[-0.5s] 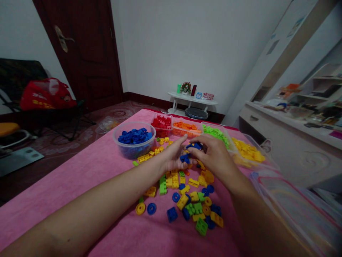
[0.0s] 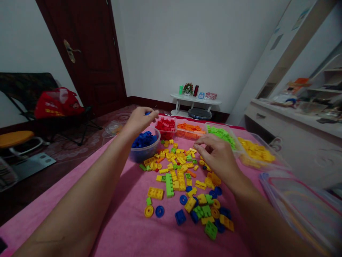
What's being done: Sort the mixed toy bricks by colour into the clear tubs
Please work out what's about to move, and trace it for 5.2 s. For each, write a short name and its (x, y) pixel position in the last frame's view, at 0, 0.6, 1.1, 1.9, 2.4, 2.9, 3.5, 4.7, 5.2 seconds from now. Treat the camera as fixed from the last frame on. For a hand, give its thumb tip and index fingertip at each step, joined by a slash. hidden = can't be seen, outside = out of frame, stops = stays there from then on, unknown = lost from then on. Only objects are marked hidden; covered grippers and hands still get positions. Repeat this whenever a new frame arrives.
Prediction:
long green brick: (169, 185) (169, 185) (169, 185) (169, 185) (170, 188) (169, 190) (164, 186) (232, 130) hidden
left hand: (161, 115)/(159, 120) (181, 151)/(184, 150) (176, 149)/(179, 147) (194, 148)/(195, 144) (165, 182)/(176, 180) (166, 183)/(174, 185) (173, 187)/(178, 188) (180, 146)/(181, 139) (182, 152)/(179, 146)
right hand: (197, 145)/(195, 146) (193, 162)/(187, 154) (197, 167)/(194, 161) (194, 149)/(193, 148) (193, 161)/(195, 156) unknown

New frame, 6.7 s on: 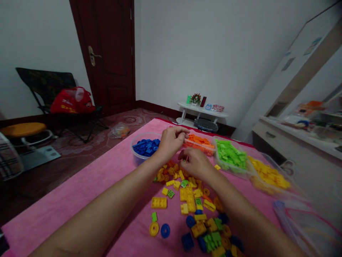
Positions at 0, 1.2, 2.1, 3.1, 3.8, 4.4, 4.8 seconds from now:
left hand: (183, 135)/(191, 133) (183, 134)/(190, 133) (186, 139)/(194, 137) (190, 147)/(199, 145) (186, 176)/(190, 178) (186, 183)/(187, 181) (194, 165)/(194, 164)
right hand: (184, 164)/(178, 162) (165, 178)/(157, 178) (174, 196)/(171, 195) (204, 161)/(203, 160) (199, 191)/(196, 196) (206, 209)/(196, 208) (207, 206)/(200, 204)

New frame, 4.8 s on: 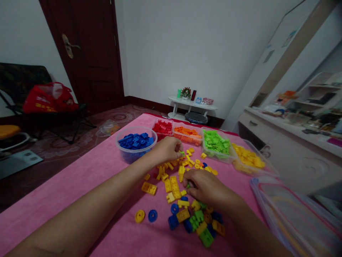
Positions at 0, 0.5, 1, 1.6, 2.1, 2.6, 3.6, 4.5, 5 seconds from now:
left hand: (180, 154)/(181, 153) (184, 152)/(183, 151) (188, 147)/(194, 153) (203, 151)/(208, 161) (188, 137)/(195, 146) (186, 152)/(189, 153) (211, 199)/(227, 206) (195, 192)/(200, 197) (191, 193)/(200, 199)
right hand: (192, 190)/(186, 188) (195, 176)/(189, 176) (201, 152)/(201, 147) (201, 159)/(199, 156) unknown

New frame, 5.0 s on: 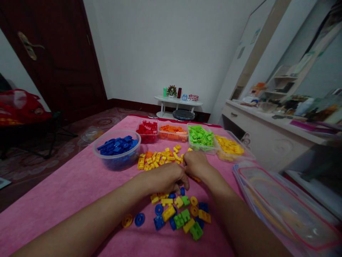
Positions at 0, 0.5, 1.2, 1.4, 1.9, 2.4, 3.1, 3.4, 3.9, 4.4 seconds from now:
square blue brick: (159, 222) (159, 222) (159, 222) (159, 222) (169, 177) (187, 161) (186, 168) (186, 171) stops
wide green brick: (196, 231) (196, 231) (196, 231) (196, 231) (196, 231) (196, 231) (196, 231) (196, 231) (196, 231) (186, 216)
left hand: (178, 189)/(186, 192) (179, 147)/(180, 148) (132, 116)/(136, 122) (144, 130)/(138, 136) (162, 145)/(162, 149) (172, 184)/(176, 184) (188, 187)/(186, 189) (184, 152)/(181, 157) (182, 170)/(184, 166) (182, 213)/(192, 221)
right hand: (185, 169)/(185, 164) (183, 140)/(180, 138) (174, 145)/(171, 147) (165, 208)/(157, 198) (174, 177)/(168, 172) (191, 165)/(192, 162) (188, 162)/(184, 159) (178, 152)/(175, 148) (188, 143)/(189, 143) (187, 142)/(189, 142)

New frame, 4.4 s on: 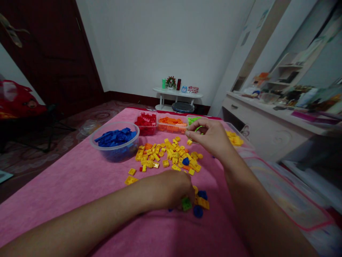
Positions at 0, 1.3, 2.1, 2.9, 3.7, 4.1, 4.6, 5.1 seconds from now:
square blue brick: (186, 162) (186, 162) (186, 162) (186, 162) (183, 151) (184, 138) (182, 134) (171, 139)
wide green brick: (186, 203) (179, 147) hidden hidden hidden hidden hidden hidden
left hand: (182, 201)/(191, 208) (180, 142)/(184, 134) (171, 142)/(176, 140) (171, 170)/(177, 170) (162, 159)/(168, 155) (168, 164)/(169, 160) (170, 150)/(171, 148) (170, 131)/(181, 141)
right hand: (187, 133)/(189, 133) (182, 134)/(175, 136) (210, 106)/(204, 110) (210, 156)/(207, 155) (186, 153)/(186, 153) (184, 143)/(187, 142) (181, 138)/(185, 138) (172, 142)/(171, 139)

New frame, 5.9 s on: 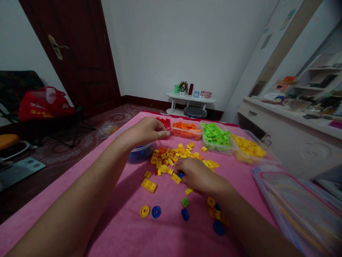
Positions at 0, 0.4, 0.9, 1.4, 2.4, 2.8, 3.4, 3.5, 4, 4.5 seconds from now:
blue toy wheel: (156, 211) (156, 211) (156, 211) (165, 207) hidden hidden hidden hidden hidden hidden
left hand: (169, 135)/(164, 139) (178, 164)/(180, 167) (169, 193)/(173, 197) (161, 208)/(163, 210) (189, 229)/(191, 221) (192, 230)/(196, 231) (189, 148)/(193, 152) (182, 142)/(185, 145) (146, 131)/(144, 134) (133, 140)/(135, 137)
right hand: (184, 177)/(175, 175) (192, 168)/(185, 169) (226, 210)/(213, 209) (230, 219)/(217, 218) (189, 134)/(186, 133) (195, 135)/(194, 136) (187, 144)/(186, 140) (189, 142)/(189, 140) (186, 146)/(184, 146) (186, 147)/(183, 149)

